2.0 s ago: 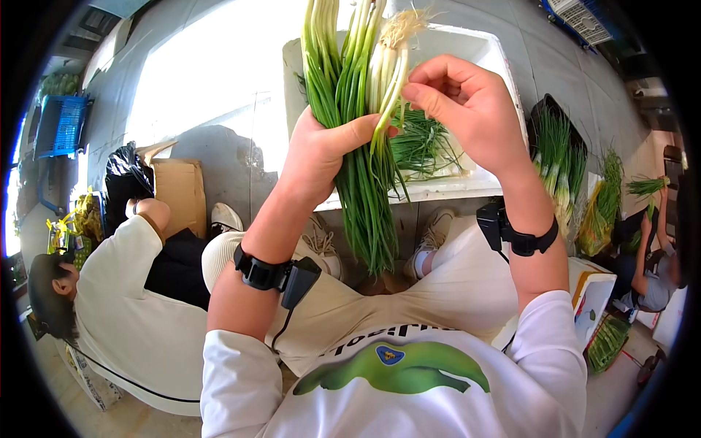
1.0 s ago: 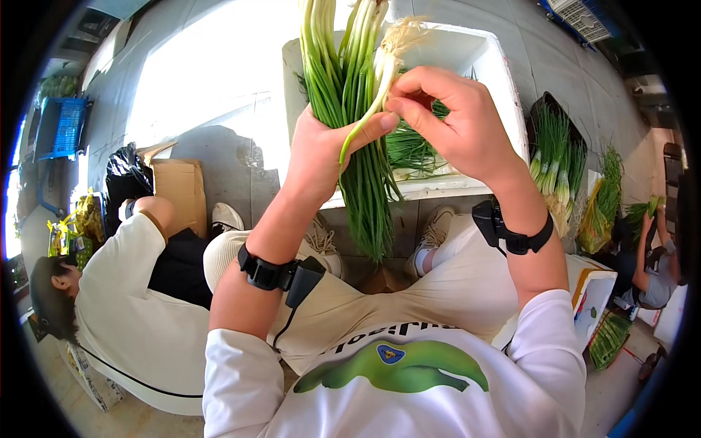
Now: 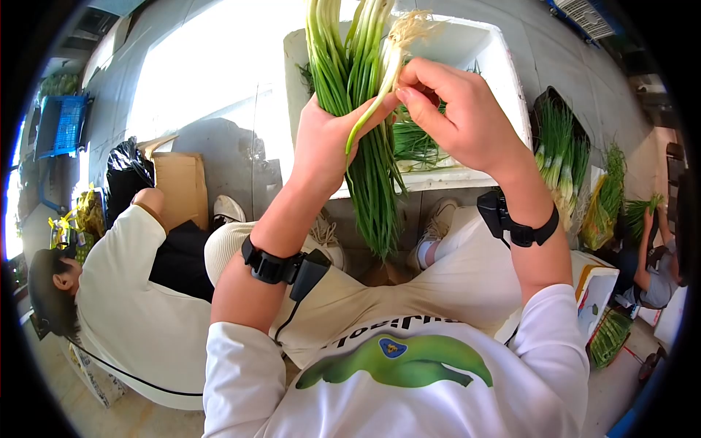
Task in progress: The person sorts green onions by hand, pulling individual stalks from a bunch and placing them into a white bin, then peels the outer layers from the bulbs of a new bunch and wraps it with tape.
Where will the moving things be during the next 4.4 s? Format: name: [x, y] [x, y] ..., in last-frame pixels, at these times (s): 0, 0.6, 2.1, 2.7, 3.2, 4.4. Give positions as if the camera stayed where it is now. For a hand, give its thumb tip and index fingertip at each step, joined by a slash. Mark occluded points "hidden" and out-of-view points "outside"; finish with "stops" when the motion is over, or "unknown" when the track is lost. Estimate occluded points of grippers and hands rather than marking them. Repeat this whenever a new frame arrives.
bunch of green onions: [355, 96] [351, 98] [345, 95] [352, 96] [348, 95] [371, 100]
left hand: [394, 97]/[386, 89] [388, 94]/[376, 83] [380, 93]/[371, 83] [386, 96]/[386, 86] [375, 98]/[374, 88] [391, 100]/[387, 92]
right hand: [406, 93]/[409, 90] [405, 91]/[396, 108] [407, 80]/[416, 71] [438, 83]/[438, 77] [543, 55]/[543, 46] [550, 105]/[554, 94]

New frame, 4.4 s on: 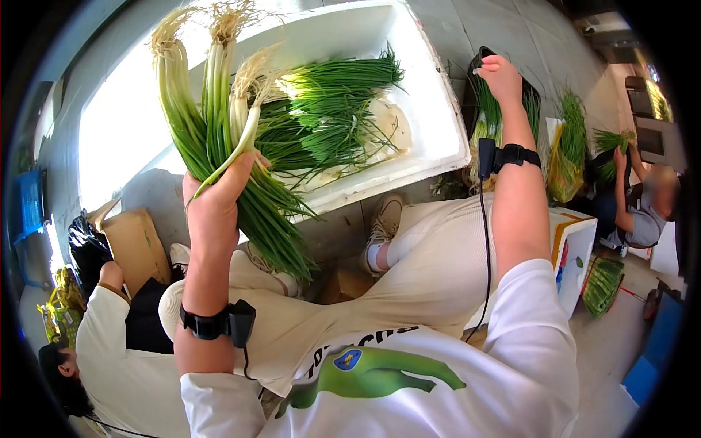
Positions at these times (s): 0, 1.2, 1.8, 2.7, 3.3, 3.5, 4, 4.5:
bunch of green onions: [226, 155] [228, 149] [235, 159] [228, 161] [216, 164] [216, 166] [225, 171] [230, 175]
left hand: [243, 148]/[245, 136] [259, 148]/[251, 130] [266, 181]/[260, 139] [243, 165]/[252, 139] [236, 171]/[248, 142] [232, 171]/[248, 133] [229, 181]/[259, 138] [241, 183]/[261, 135]
right hand: [478, 69]/[482, 56] [332, 81]/[328, 82] [276, 106]/[268, 118] [290, 98]/[260, 94] [311, 73]/[274, 78] [304, 82]/[270, 85] [283, 102]/[268, 93] [277, 139]/[261, 85]

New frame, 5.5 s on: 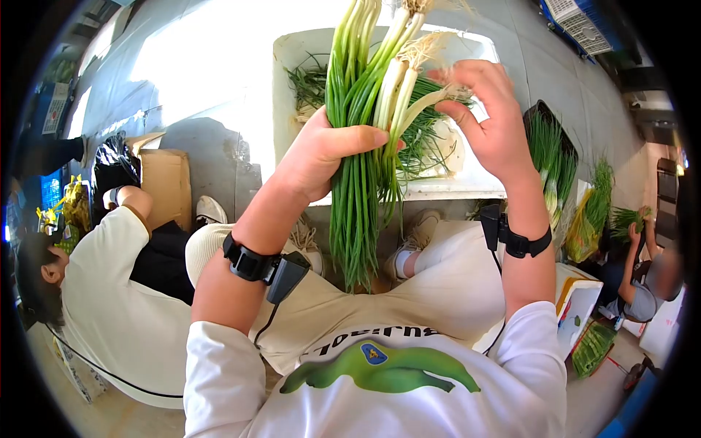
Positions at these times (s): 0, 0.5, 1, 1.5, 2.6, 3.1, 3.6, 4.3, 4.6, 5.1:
bunch of green onions: [359, 118] [356, 115] [360, 119] [354, 113] [353, 114] [348, 113] [359, 114] [383, 121] [381, 128] [376, 128]
left hand: [384, 132]/[395, 111] [378, 122]/[389, 100] [384, 130]/[395, 111] [371, 122]/[378, 107] [375, 121]/[382, 113] [372, 121]/[378, 101] [382, 127]/[391, 102] [393, 160]/[393, 113] [383, 169]/[390, 117] [384, 175]/[387, 101]
right hand: [443, 101]/[445, 71] [454, 97]/[485, 60] [432, 108]/[434, 97] [483, 79]/[487, 76] [545, 112]/[551, 107] [535, 95]/[534, 88] [415, 98]/[393, 94] [427, 86]/[419, 70] [435, 98]/[417, 76] [410, 109]/[414, 80]

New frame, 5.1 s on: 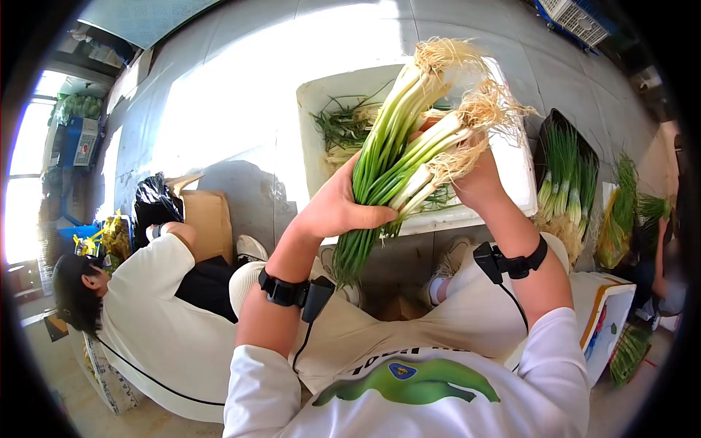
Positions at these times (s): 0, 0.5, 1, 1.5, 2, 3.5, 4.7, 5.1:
bunch of green onions: [390, 171] [387, 169] [383, 162] [393, 164] [399, 171] [389, 146] stops
left hand: [398, 212]/[397, 145] [388, 222]/[390, 140] [381, 205]/[381, 174] [388, 201]/[391, 170] [396, 204]/[393, 179] [405, 176]/[404, 141] [413, 166]/[411, 137] [420, 170]/[415, 130]
right hand: [418, 150]/[419, 122] [457, 103]/[455, 100] [422, 135]/[416, 114] [416, 145]/[411, 126] [415, 132]/[403, 107] [425, 153]/[421, 122] [437, 140]/[429, 115] [437, 135]/[429, 115]

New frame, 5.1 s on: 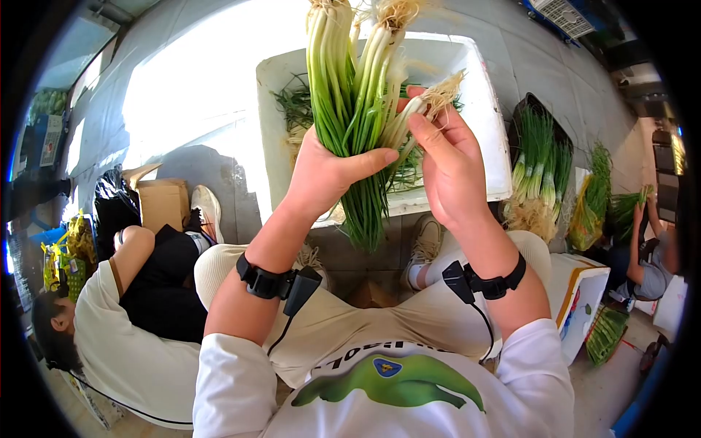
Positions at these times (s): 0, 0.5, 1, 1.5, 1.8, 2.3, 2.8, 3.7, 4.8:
bunch of green onions: [355, 125] [351, 125] [357, 132] [366, 131] [368, 132] [366, 136] [380, 140] [369, 139] [367, 141]
left hand: [395, 152]/[390, 107] [391, 150]/[383, 120] [393, 153]/[383, 130] [398, 157]/[386, 130] [397, 157]/[385, 132] [396, 165]/[385, 143] [407, 167]/[399, 142] [399, 167]/[386, 148] [398, 170]/[391, 147]
right hand: [417, 113]/[408, 90] [404, 115]/[408, 92] [435, 96]/[492, 48] [418, 99]/[426, 86] [427, 93]/[435, 83] [482, 72]/[485, 65] [445, 115]/[442, 100] [501, 84]/[508, 81] [535, 110]/[534, 105]

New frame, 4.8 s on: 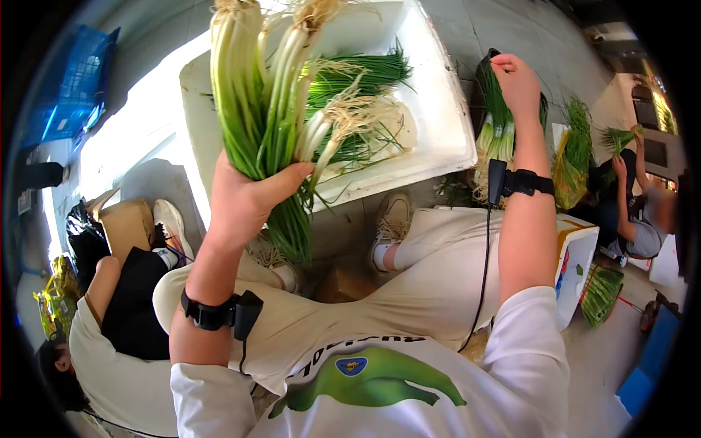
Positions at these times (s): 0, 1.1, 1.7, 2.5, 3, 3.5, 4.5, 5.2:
bunch of green onions: [263, 138] [247, 137] [258, 148] [272, 146] [252, 138] [253, 139] [263, 130] [270, 120]
left hand: [306, 164]/[296, 138] [285, 154]/[280, 119] [289, 149]/[292, 124] [306, 173]/[310, 131] [291, 156]/[292, 119] [292, 157]/[291, 122] [293, 163]/[287, 133] [296, 160]/[279, 124]
right hand: [494, 64]/[493, 58] [293, 120]/[300, 128] [305, 102]/[319, 113] [342, 58]/[338, 70] [301, 130]/[305, 118] [320, 120]/[329, 120] [422, 63]/[421, 54] [360, 78]/[377, 62]

